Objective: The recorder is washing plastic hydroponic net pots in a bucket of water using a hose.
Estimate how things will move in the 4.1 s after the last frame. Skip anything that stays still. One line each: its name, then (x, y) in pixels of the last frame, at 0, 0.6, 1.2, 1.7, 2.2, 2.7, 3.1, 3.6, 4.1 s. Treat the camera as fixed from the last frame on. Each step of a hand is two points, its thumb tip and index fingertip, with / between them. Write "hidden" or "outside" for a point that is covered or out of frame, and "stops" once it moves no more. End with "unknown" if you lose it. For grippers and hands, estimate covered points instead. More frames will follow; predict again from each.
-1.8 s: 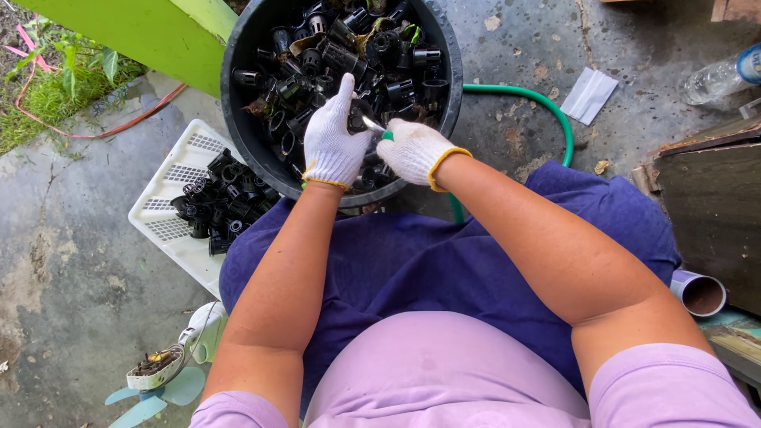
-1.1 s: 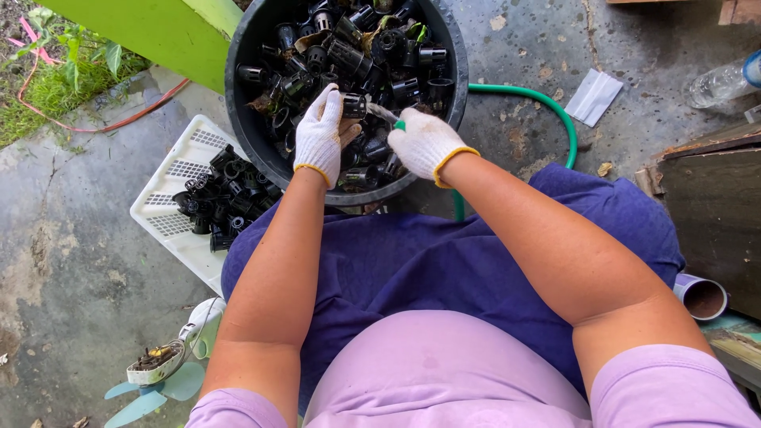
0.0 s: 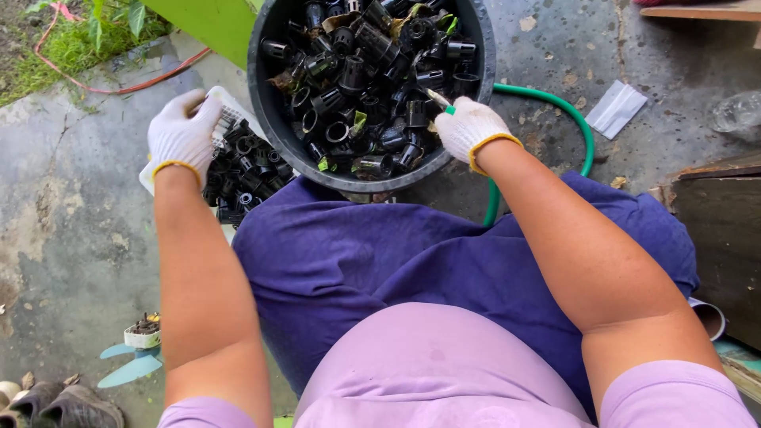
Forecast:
green garden hose: (451, 111) (454, 109) (474, 109) (469, 110) (437, 103) (426, 110) (423, 113) (419, 119) (416, 122)
black plastic net pot: hidden hidden hidden hidden (388, 90) (396, 108) (400, 109) (398, 118) (396, 122)
left hand: (217, 98)/(212, 100) (235, 116)/(216, 109) (404, 107)/(402, 98) (412, 86)/(413, 71) (391, 107)/(377, 75) (402, 119)/(387, 92) (404, 126)/(398, 94) (402, 108)/(405, 102) (390, 100)/(399, 100)
right hand: (438, 126)/(452, 122) (449, 116)/(461, 118) (469, 112)/(482, 115) (468, 117)/(476, 117) (429, 125)/(429, 116) (415, 118)/(421, 111) (410, 119)/(412, 121) (408, 129)/(412, 128) (402, 136)/(409, 134)

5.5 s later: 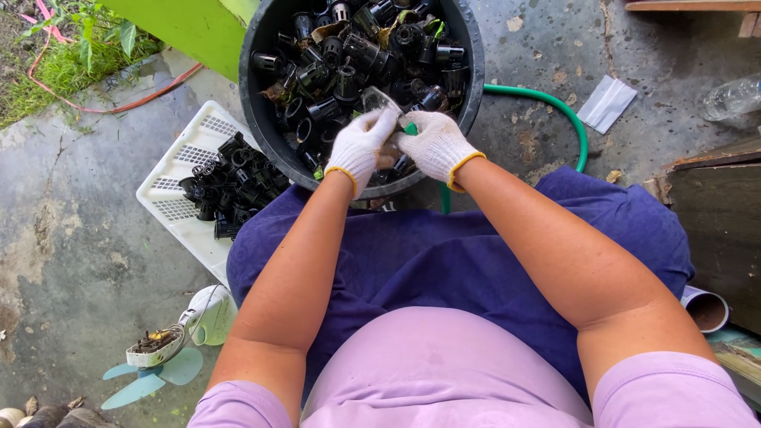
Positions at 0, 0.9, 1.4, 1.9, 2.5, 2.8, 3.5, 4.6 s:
green garden hose: (411, 130) (409, 130) (411, 128) (404, 135) (424, 112) (429, 108) (426, 112) (417, 128)
black plastic net pot: (390, 131) (389, 129) (390, 128) (385, 132) (391, 110) (394, 105) (387, 114) (393, 128)
left hand: (388, 110)/(390, 109) (388, 113)/(388, 110) (379, 106)/(383, 105) (377, 107)/(383, 114) (369, 103)/(380, 93) (369, 107)/(376, 89) (364, 103)/(372, 97) (386, 113)/(390, 105)
right hand: (394, 139)/(400, 136) (392, 140)/(402, 136) (395, 133)/(403, 125) (391, 140)/(394, 132) (399, 119)/(399, 117) (403, 113)/(403, 111) (399, 117)/(401, 116) (392, 141)/(399, 149)

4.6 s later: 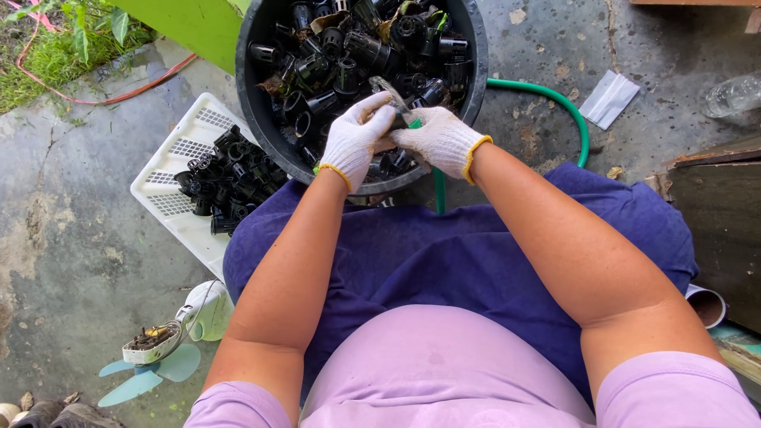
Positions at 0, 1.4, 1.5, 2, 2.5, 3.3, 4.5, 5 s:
green garden hose: (415, 124) (437, 101) (435, 103) (419, 113) (434, 106) (441, 102) (442, 84) (416, 87)
black plastic net pot: (390, 124) (377, 101) (369, 97) (373, 105) (347, 91) (198, 180) hidden hidden
left hand: (383, 108)/(386, 100) (387, 114)/(371, 87) (378, 108)/(360, 85) (376, 108)/(372, 93) (355, 99)/(340, 80) (214, 188)/(192, 182) (384, 71)/(370, 78) (381, 73)/(358, 91)
right hand: (389, 136)/(396, 144) (412, 110)/(413, 110) (423, 121)/(422, 109) (412, 130)/(414, 118) (430, 111)/(438, 108) (442, 112)/(447, 111) (435, 120)/(429, 122) (409, 96)/(417, 93)

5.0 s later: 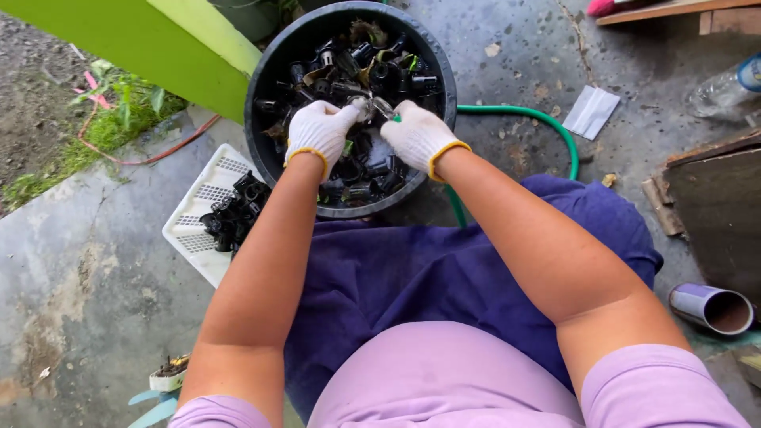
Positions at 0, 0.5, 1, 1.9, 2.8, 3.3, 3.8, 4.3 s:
green garden hose: (396, 118) (401, 115) (397, 116) (388, 127) (380, 130) (379, 125) (398, 107) (408, 103)
black plastic net pot: (359, 109) (372, 112) (360, 117) (360, 113) (348, 109) (364, 124) (370, 109) (377, 115)
left hand: (361, 107)/(344, 125) (372, 127)/(354, 130) (374, 138)/(367, 104) (376, 129)/(349, 85) (351, 99)/(346, 90) (371, 138)/(352, 78) (382, 129)/(366, 87) (367, 117)/(370, 94)
right hand: (388, 125)/(398, 122) (381, 120)/(385, 127) (375, 120)/(387, 120) (384, 132)/(389, 132) (373, 133)/(383, 138) (368, 130)/(371, 105) (379, 110)/(386, 116) (390, 106)/(396, 112)

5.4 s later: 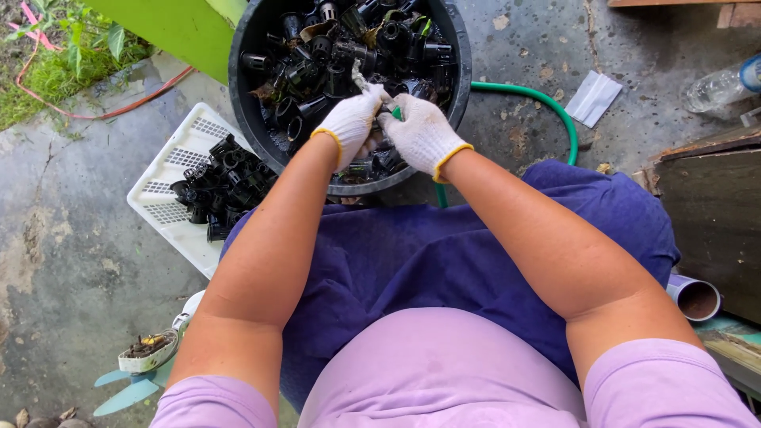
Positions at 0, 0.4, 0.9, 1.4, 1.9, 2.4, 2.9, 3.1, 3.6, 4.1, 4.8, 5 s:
green garden hose: (397, 113) (395, 117) (402, 111) (406, 109) (404, 99) (404, 92) (397, 107) (402, 102) (434, 75) (427, 75) (427, 77) (417, 83)
black plastic net pot: (379, 114) (375, 117) (381, 113) (383, 112) (382, 97) (384, 90) (381, 102) (376, 101) (395, 81) (393, 88) (395, 93) (386, 85)
left hand: (384, 89)/(390, 115) (373, 81)/(384, 107) (375, 80)/(389, 100) (382, 86)/(389, 109) (389, 83)/(395, 77) (386, 77)/(384, 67) (383, 80)/(382, 105) (383, 97)/(383, 89) (379, 81)/(379, 53) (402, 108)/(390, 61) (389, 108)/(388, 55) (397, 96)/(391, 59)
right hand: (382, 117)/(389, 118) (382, 121)/(385, 117) (381, 110)/(391, 117) (384, 108)/(393, 114) (384, 98)/(385, 103) (383, 91)/(392, 81) (377, 111)/(383, 110) (380, 105)/(385, 109) (408, 68)/(408, 81) (409, 72)/(411, 86) (409, 76)/(415, 90) (402, 87)/(405, 94)

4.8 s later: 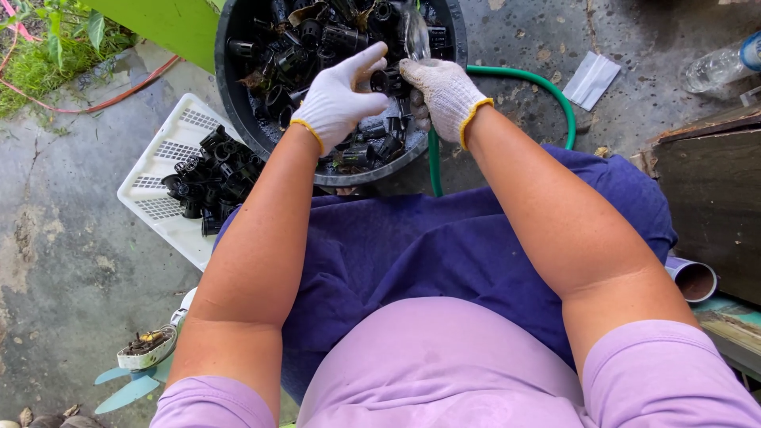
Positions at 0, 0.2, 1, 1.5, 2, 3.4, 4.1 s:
green garden hose: (420, 63) (409, 70) (419, 76) (413, 83) (420, 85) (408, 81) (375, 83)
black plastic net pot: (388, 81) (378, 72) (381, 73) (310, 31) (193, 171) hidden hidden
left hand: (381, 95)/(379, 41) (390, 84)/(382, 45) (381, 84)/(376, 57) (315, 30)/(310, 17) (192, 190)/(182, 173) (402, 117)/(382, 112) (361, 133)/(339, 132)
right hand: (401, 63)/(408, 77) (394, 75)/(397, 82) (414, 94)/(414, 93) (404, 88)/(406, 98) (415, 88)/(417, 100) (405, 79)/(419, 89) (371, 82)/(387, 92)

